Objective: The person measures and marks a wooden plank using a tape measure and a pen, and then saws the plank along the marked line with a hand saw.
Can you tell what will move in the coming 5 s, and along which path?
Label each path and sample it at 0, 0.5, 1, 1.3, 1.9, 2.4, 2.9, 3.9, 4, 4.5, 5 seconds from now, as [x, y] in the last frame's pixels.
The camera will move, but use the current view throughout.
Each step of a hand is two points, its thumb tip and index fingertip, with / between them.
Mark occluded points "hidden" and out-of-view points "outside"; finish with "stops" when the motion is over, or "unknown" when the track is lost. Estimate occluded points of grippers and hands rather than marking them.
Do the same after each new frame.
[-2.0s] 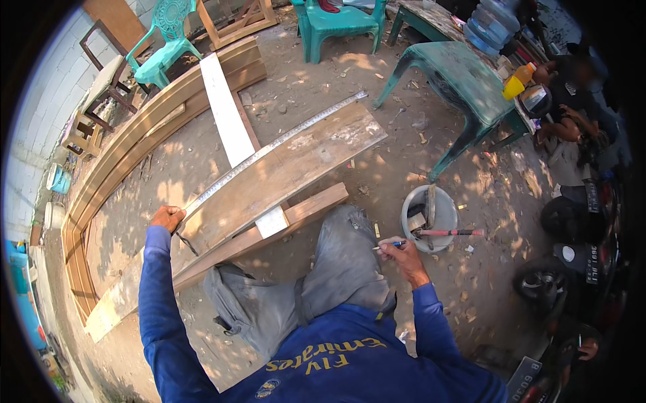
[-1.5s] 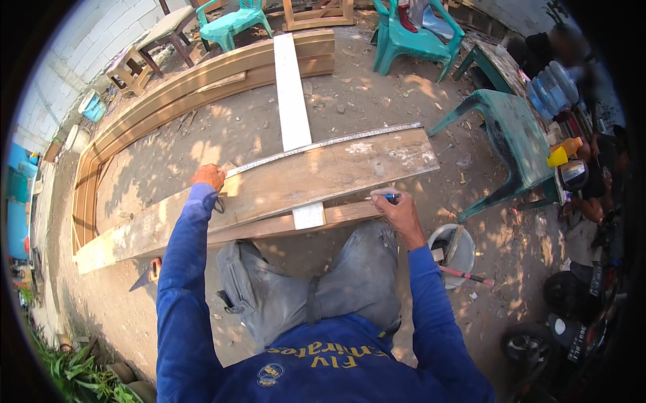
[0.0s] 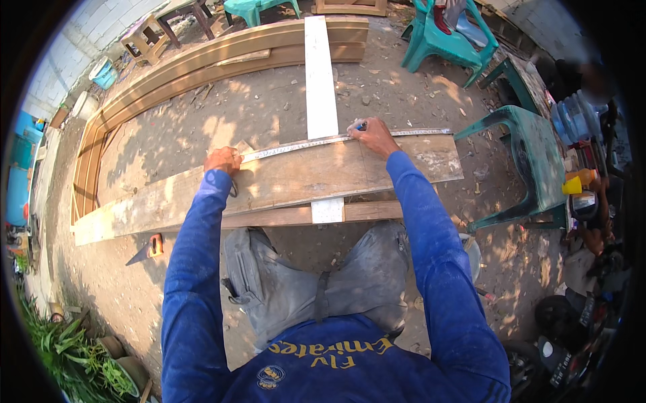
yellow and black tape measure: [240, 159] [245, 157] [242, 165] [290, 245] [395, 298] [456, 262] hidden hidden hidden hidden [446, 260]
blue pen: [358, 127] [365, 125] [392, 248] [410, 262] hidden hidden hidden hidden hidden hidden [311, 260]
hand saw with orange handle: [147, 250] [147, 250] [147, 250] [147, 250] [147, 250] [147, 250] [147, 250] [155, 257] [155, 259] [113, 311] [247, 249]
left hand: [243, 159]/[236, 154] [247, 157]/[241, 155] [243, 165]/[237, 164] [298, 241]/[289, 235] [419, 260]/[405, 242] [216, 239]/[223, 239] [187, 252]/[177, 255] [179, 254]/[177, 252] [180, 255]/[177, 253] [115, 308]/[113, 309] [295, 300]/[253, 268]
right hand: [350, 131]/[351, 132] [355, 129]/[357, 128] [398, 232]/[387, 235] [412, 253]/[403, 251] [415, 285]/[399, 276] [467, 244]/[469, 246] [429, 238]/[442, 244] [444, 233]/[457, 231] [443, 232]/[456, 230] [437, 259]/[446, 251] [292, 257]/[281, 246]

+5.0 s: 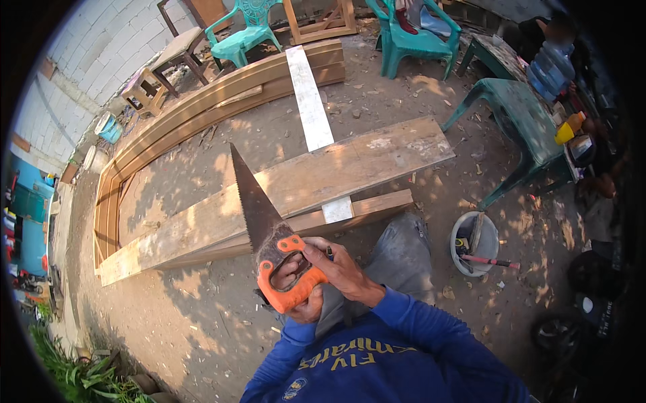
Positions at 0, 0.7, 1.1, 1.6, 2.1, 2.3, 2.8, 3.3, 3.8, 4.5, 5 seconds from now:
blue pen: [329, 252] [372, 239] [378, 233] [377, 236] [377, 235] [376, 237] [378, 236] [378, 237] [380, 153] [361, 144] [369, 170]
hand saw with orange handle: [268, 234] [357, 199] [362, 195] [360, 194] [361, 194] [360, 194] [359, 193] [358, 194] [355, 192] [350, 193] [350, 196]
left hand: [317, 286]/[276, 262] [334, 181]/[322, 158] [344, 180]/[338, 160] [344, 180]/[340, 160] [344, 180]/[340, 160] [344, 180]/[340, 160] [346, 181]/[341, 160] [346, 180]/[341, 160] [350, 180]/[344, 159] stops
right hand: [311, 249]/[300, 245] [363, 231]/[364, 222] [368, 226]/[370, 215] [368, 228]/[368, 218] [368, 227]/[369, 217] [367, 228]/[368, 219] [368, 228]/[369, 218] [368, 229]/[368, 220] [375, 147]/[373, 155] [353, 143]/[353, 142] [366, 171]/[369, 175]

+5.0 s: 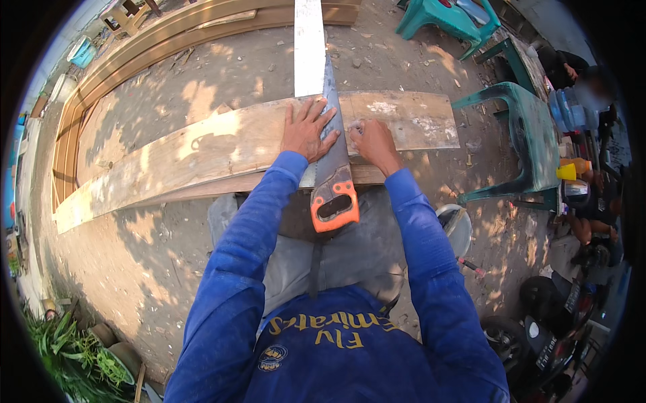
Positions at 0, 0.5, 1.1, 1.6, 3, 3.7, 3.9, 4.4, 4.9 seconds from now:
blue pen: [359, 128] [398, 203] [426, 235] hidden hidden hidden hidden hidden hidden
hand saw with orange handle: [333, 159] [323, 159] [329, 159] [335, 160] [381, 161] [368, 169] [372, 164] [369, 136] [366, 117]
right hand: [356, 129]/[358, 133] [403, 209]/[401, 200] [427, 231]/[426, 230] [359, 208]/[351, 200] [380, 212]/[389, 217] [368, 217]/[380, 220] [371, 209]/[381, 215] [378, 180]/[379, 173] [376, 160]/[380, 158]

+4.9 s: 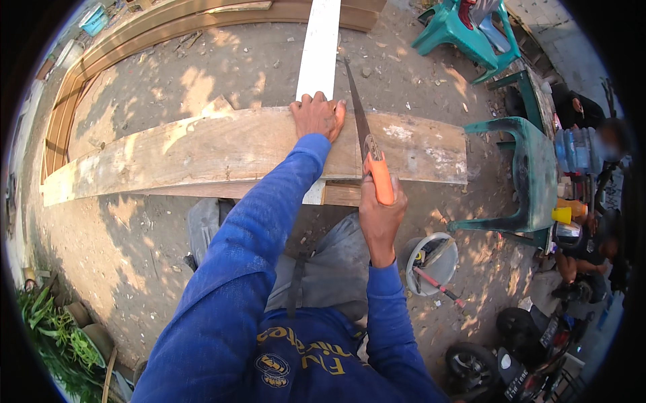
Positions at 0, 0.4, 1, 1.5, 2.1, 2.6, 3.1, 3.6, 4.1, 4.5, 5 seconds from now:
hand saw with orange handle: [366, 138] [367, 186] [364, 141] [362, 148] [367, 211] [368, 221] [369, 220] [371, 222] [369, 223] [367, 187] [367, 192]
left hand: [342, 104]/[331, 106] [339, 106]/[331, 110] [299, 99]/[273, 114] stops
right hand: [371, 186]/[375, 184] [370, 234]/[372, 226] [365, 183]/[366, 188] [367, 199]/[366, 200] [369, 268]/[370, 253] [376, 269]/[376, 250] [376, 267]/[375, 252] [373, 276]/[375, 256] [373, 275]/[374, 258] [372, 235]/[371, 223] [372, 247]/[371, 232]

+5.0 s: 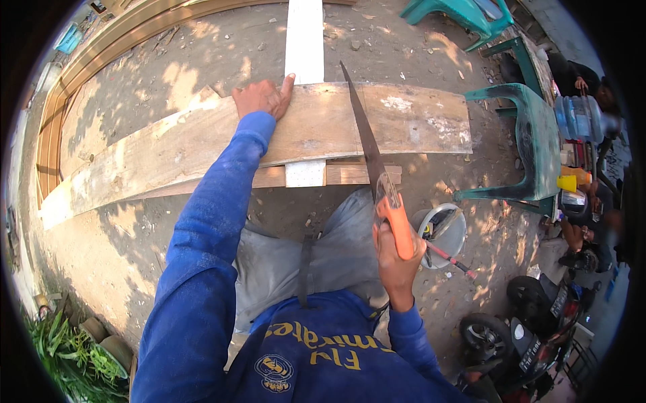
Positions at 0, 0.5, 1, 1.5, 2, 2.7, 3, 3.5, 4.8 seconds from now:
hand saw with orange handle: [376, 169] [380, 178] [378, 182] [380, 189] [381, 190] [371, 137] [381, 195] [381, 196] [371, 109]
right hand: [385, 227]/[383, 211] [386, 230]/[385, 213] [385, 237]/[383, 221] [386, 247]/[386, 231] [387, 238]/[387, 225] [382, 186]/[380, 183] [386, 244]/[385, 229] [385, 248]/[385, 234] [376, 156]/[373, 152]

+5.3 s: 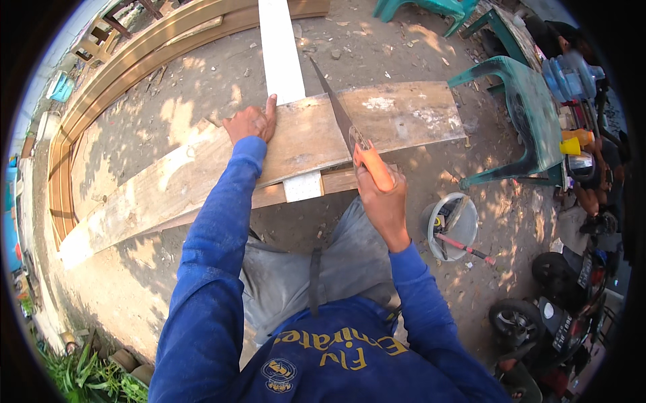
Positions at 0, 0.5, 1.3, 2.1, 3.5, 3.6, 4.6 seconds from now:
hand saw with orange handle: [350, 133] [347, 129] [371, 187] [361, 180] [375, 230] [376, 229] [363, 187]
right hand: [364, 170]/[361, 168] [363, 171]/[360, 166] [389, 244]/[386, 230] [377, 232]/[376, 225] [385, 273]/[384, 257] [389, 279]/[387, 262] [380, 245]/[377, 228]

